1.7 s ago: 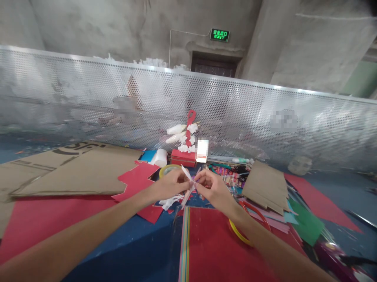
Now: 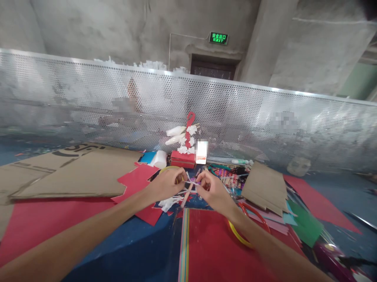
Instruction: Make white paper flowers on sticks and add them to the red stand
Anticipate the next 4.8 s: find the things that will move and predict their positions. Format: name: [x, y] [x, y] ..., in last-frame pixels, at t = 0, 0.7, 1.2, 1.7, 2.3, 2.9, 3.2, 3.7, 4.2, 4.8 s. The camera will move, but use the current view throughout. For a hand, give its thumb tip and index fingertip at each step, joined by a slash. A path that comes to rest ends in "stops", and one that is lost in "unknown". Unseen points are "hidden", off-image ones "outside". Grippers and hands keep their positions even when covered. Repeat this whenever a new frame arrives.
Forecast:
white paper strip, twisted into a petal: [188, 181] [163, 164] [176, 167] [191, 176] [192, 181] [187, 183] [188, 191] [192, 192] [192, 194] [191, 189]
white paper strip: [196, 185] [206, 176] [205, 197] [215, 204] stops
left hand: [184, 183]/[185, 183] [169, 162]/[166, 167] [180, 163]/[179, 164] [194, 174]/[189, 177] [195, 179]/[191, 177] [190, 182]/[193, 170] [192, 196]/[191, 190] [190, 190]/[186, 195] [189, 194]/[186, 196] [188, 193]/[187, 195]
right hand: [199, 187]/[198, 183] [206, 178]/[205, 178] [202, 187]/[200, 183] [193, 182]/[193, 179] [194, 186]/[193, 180] [192, 187]/[194, 186] [191, 192]/[194, 191] [188, 201]/[190, 190] [197, 198]/[188, 194] [194, 186]/[193, 188]

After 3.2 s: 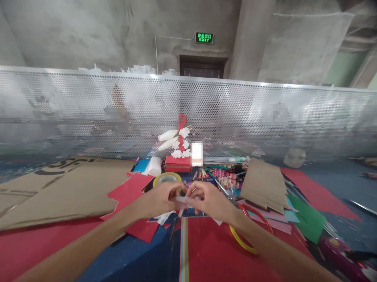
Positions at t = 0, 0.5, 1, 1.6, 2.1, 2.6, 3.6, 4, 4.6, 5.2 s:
white paper strip, twisted into a petal: [183, 201] [188, 202] [188, 203] [186, 198] [187, 198] [190, 194] [184, 195] [184, 199] [183, 196] [181, 190]
left hand: [187, 205]/[187, 198] [185, 200]/[182, 205] [185, 203]/[182, 205] [183, 202]/[183, 205] [186, 204]/[183, 207] [189, 199]/[189, 196] [187, 191]/[185, 189] [186, 189]/[185, 186] [183, 189]/[183, 188] [180, 183]/[179, 183]
right hand: [186, 202]/[189, 200] [183, 212]/[185, 200] [194, 206]/[184, 203] [189, 194]/[188, 196] [190, 192]/[192, 194] [193, 187]/[194, 190] [190, 198]/[189, 189] [182, 203]/[184, 199] [187, 194]/[186, 199] [189, 186]/[182, 195]

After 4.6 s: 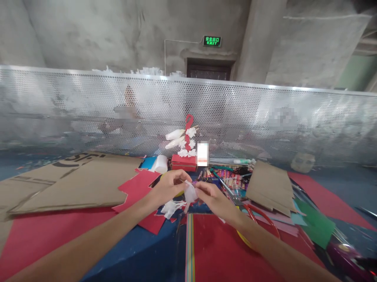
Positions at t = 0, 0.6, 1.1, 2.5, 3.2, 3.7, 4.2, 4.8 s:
white paper strip, twisted into a petal: [190, 192] [188, 187] [186, 183] [189, 188] [189, 191] [190, 189] stops
left hand: [190, 185]/[190, 184] [187, 180]/[186, 180] [187, 180]/[186, 179] [186, 183]/[187, 184] [187, 187]/[182, 192] stops
right hand: [194, 190]/[193, 195] [196, 183]/[189, 191] [186, 186]/[187, 182] [189, 188]/[191, 192] [193, 194]/[197, 199] [186, 191]/[185, 183] [186, 201]/[186, 192] [194, 193]/[188, 188]

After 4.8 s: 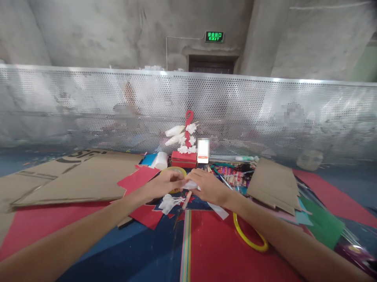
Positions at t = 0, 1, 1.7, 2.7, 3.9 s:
right hand: [192, 188]/[185, 184] [188, 182]/[188, 181] [189, 180]/[188, 183] [189, 176]/[196, 192] [186, 182]/[188, 186]

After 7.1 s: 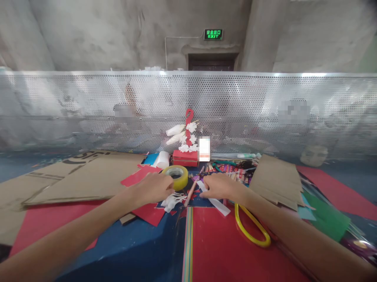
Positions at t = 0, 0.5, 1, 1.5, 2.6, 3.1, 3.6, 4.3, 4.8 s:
white paper strip: [214, 200] [211, 196] [190, 179] [187, 181] [188, 181] [189, 184] [185, 182] stops
left hand: [172, 189]/[166, 193] [171, 185]/[168, 190] [186, 181]/[189, 180] [191, 180]/[183, 183] stops
right hand: [203, 194]/[208, 189] [208, 192]/[210, 193] [193, 177]/[194, 178] [188, 178]/[190, 176] [189, 178]/[191, 174] [188, 177]/[193, 173] [187, 178]/[188, 179] stops

